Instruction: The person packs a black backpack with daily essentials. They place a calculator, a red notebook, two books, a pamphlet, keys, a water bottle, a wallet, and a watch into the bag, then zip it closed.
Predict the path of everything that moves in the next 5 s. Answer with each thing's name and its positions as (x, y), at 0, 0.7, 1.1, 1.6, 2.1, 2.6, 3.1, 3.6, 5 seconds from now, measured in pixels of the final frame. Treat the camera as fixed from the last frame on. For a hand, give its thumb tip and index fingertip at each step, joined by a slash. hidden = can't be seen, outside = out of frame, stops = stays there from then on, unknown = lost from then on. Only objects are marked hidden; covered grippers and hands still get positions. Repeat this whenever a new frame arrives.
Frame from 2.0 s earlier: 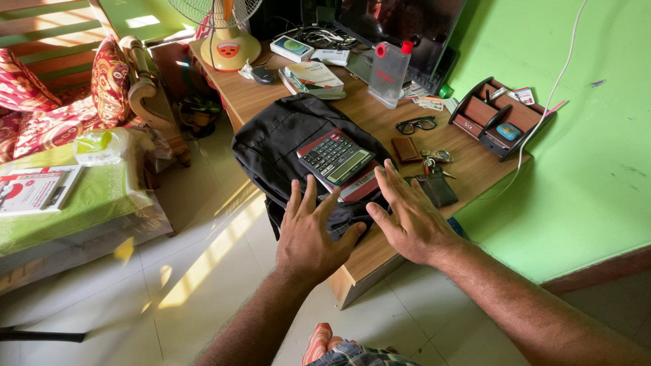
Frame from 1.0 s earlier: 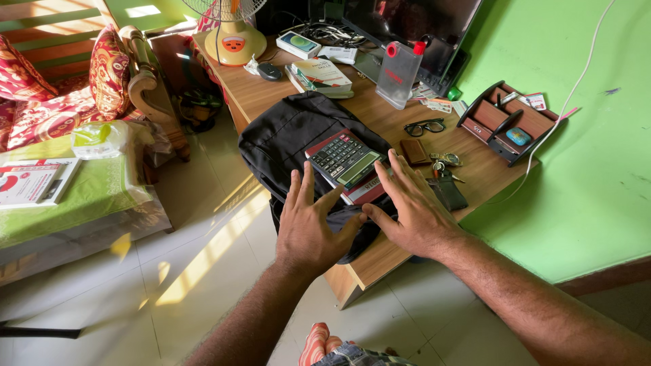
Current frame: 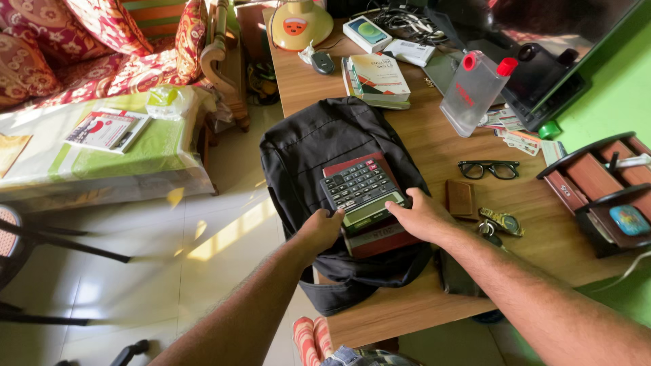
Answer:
black calculator: (362, 192) (373, 152) (378, 104) (366, 70) (365, 61) stops
red notebook with grey stripe: (370, 206) (384, 180) (386, 128) (387, 88) stops
black backpack: (331, 198) (331, 198) (331, 198) (331, 198) (331, 198) (331, 198) (341, 184) (342, 183) (339, 194)
left hand: (343, 210)/(332, 220) (351, 170)/(354, 177) (358, 118)/(373, 123) (362, 75)/(365, 79) (366, 84)/(352, 99) (329, 158)/(321, 153) (363, 260)/(341, 222) (367, 231)/(361, 233) (295, 217)/(294, 222)
right hand: (389, 205)/(409, 192) (404, 170)/(397, 177) (425, 106)/(409, 124) (417, 94)/(417, 92) (405, 92)/(398, 96) (398, 154)/(400, 146) (409, 225)/(417, 217) (404, 214)/(418, 213) (314, 221)/(317, 224)

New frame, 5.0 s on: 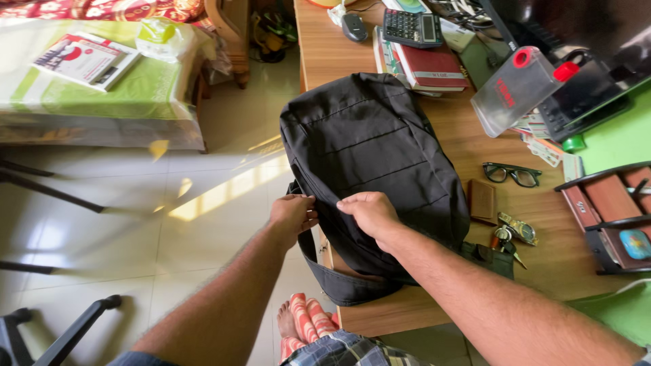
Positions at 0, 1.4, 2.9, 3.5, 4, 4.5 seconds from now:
black backpack: (371, 178) (359, 172) (362, 180) (362, 164) (367, 170) (371, 163)
left hand: (315, 194)/(313, 199) (427, 143)/(418, 151) (428, 126)/(417, 140) (412, 118)/(411, 124) (461, 180)/(443, 200) (449, 132)/(434, 144)
right hand: (340, 205)/(340, 207) (439, 163)/(442, 161) (455, 140)/(452, 137) (462, 154)/(464, 154) (483, 189)/(488, 184) (478, 231)/(482, 230)

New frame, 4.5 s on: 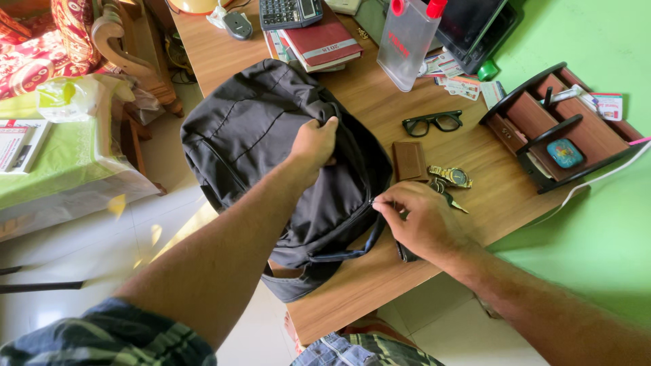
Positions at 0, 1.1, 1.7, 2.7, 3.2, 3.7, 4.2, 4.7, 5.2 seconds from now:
black backpack: (287, 168) (307, 164) (272, 156) (306, 182) (302, 171) (301, 173) (303, 183) stops
left hand: (339, 115)/(336, 130) (217, 89)/(242, 87) outside (217, 184)/(236, 186) (223, 162)/(224, 185) (281, 192)/(227, 163) (267, 165)/(248, 145) (187, 151)/(191, 137) (195, 68)/(201, 66)
right hand: (377, 207)/(381, 204) (302, 216)/(314, 208) (390, 223)/(394, 223) (389, 170)/(408, 153) (386, 192)/(401, 158) (374, 184)/(376, 173) (348, 167)/(353, 160) (254, 162)/(264, 160) (258, 66)/(267, 62)

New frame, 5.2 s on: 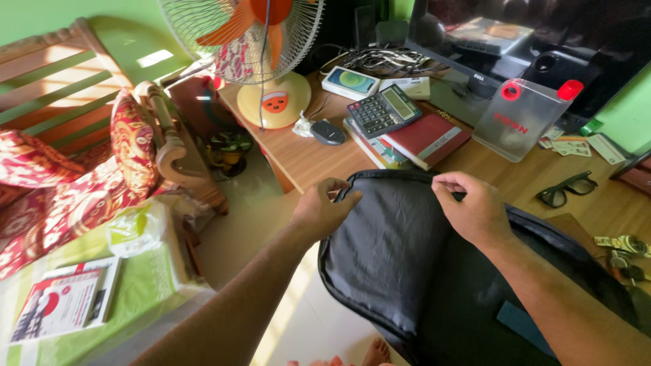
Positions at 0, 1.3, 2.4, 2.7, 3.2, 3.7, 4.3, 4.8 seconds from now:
black calculator: (384, 111) (468, 159) (501, 178) stops
red notebook with grey stripe: (425, 135) (425, 135) (426, 130) (462, 124) (505, 244) (543, 291) (494, 254) (493, 247)
black backpack: (453, 269) (453, 269) (453, 269) (453, 269) (453, 269) (435, 266) (429, 268) (461, 279)
left hand: (360, 195)/(345, 186) (405, 144)/(406, 158) (396, 110)/(392, 123) (414, 111)/(397, 96) (438, 182)/(447, 207) (356, 226)/(319, 227) (404, 224)/(375, 198) (463, 180)/(467, 191)
right hand: (435, 184)/(437, 178) (498, 173)/(494, 175) (468, 147)/(460, 150) (559, 122)/(525, 136) (584, 253)/(560, 242) (609, 317)/(593, 302) (525, 263)/(509, 259) (518, 251)/(511, 243)

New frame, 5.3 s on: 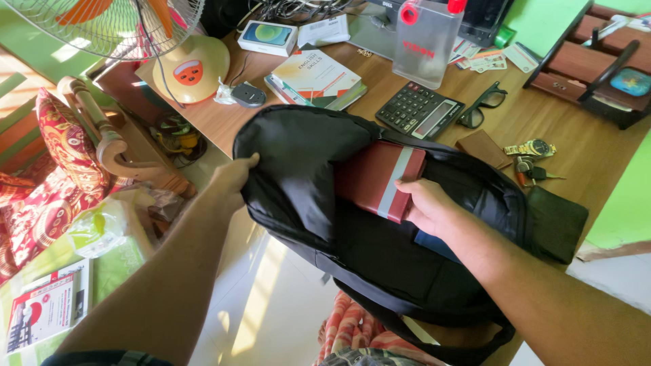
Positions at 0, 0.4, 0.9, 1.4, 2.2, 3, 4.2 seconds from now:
red notebook with grey stripe: (374, 180) (373, 177) (373, 176) (364, 177) (374, 168) (377, 193) (377, 193)
black backpack: (376, 224) (382, 225) (380, 227) (376, 232) (371, 233) (365, 235) (351, 226)
white English Skills book: (315, 78) (315, 78) (315, 78) (315, 78) (315, 78) (315, 78) (296, 52)
left hand: (261, 151)/(270, 159) (275, 175)/(266, 183) (347, 210)/(333, 151) (323, 215)/(329, 162) (295, 165)/(268, 147) (307, 138)/(299, 130) (304, 96)/(303, 93)
right hand: (397, 182)/(390, 179) (383, 178)/(382, 183) (356, 211)/(378, 167) (351, 207)/(373, 161) (346, 198)/(398, 165) (351, 174)/(377, 150) (335, 145)/(346, 130)

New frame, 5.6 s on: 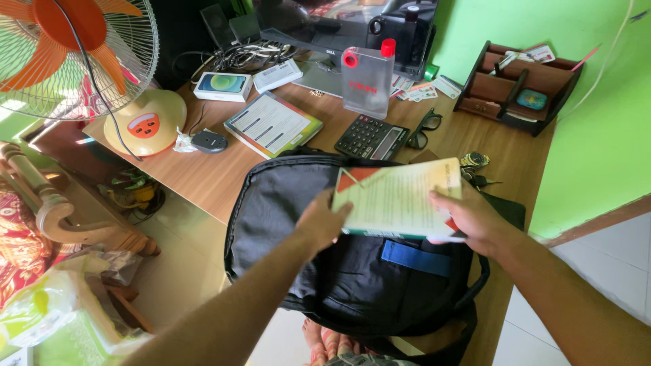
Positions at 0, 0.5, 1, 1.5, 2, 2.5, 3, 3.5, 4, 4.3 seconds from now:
white English Skills book: (399, 200) (402, 211) (341, 191) (335, 189) (345, 185) (338, 209) stops
green and white book: (273, 125) (273, 125) (273, 125) (273, 125) (273, 125) (273, 125) (246, 127) (251, 129) (269, 101) (384, 161)
left hand: (351, 204)/(344, 192) (315, 216)/(301, 205) (320, 195)/(306, 191) (317, 196)/(304, 196) (327, 217)/(308, 199) (271, 170)/(254, 161) (248, 146)/(251, 159) (248, 140)/(260, 145) (254, 102)/(274, 119) (241, 113)/(263, 156)
right hand: (432, 193)/(429, 187) (439, 207)/(430, 204) (345, 186)/(358, 187) (342, 182)/(347, 176) (331, 201)/(352, 168) (309, 159)/(314, 141) (282, 136)/(291, 127) (294, 131)/(296, 137) (304, 93)/(306, 91) (416, 139)/(402, 149)

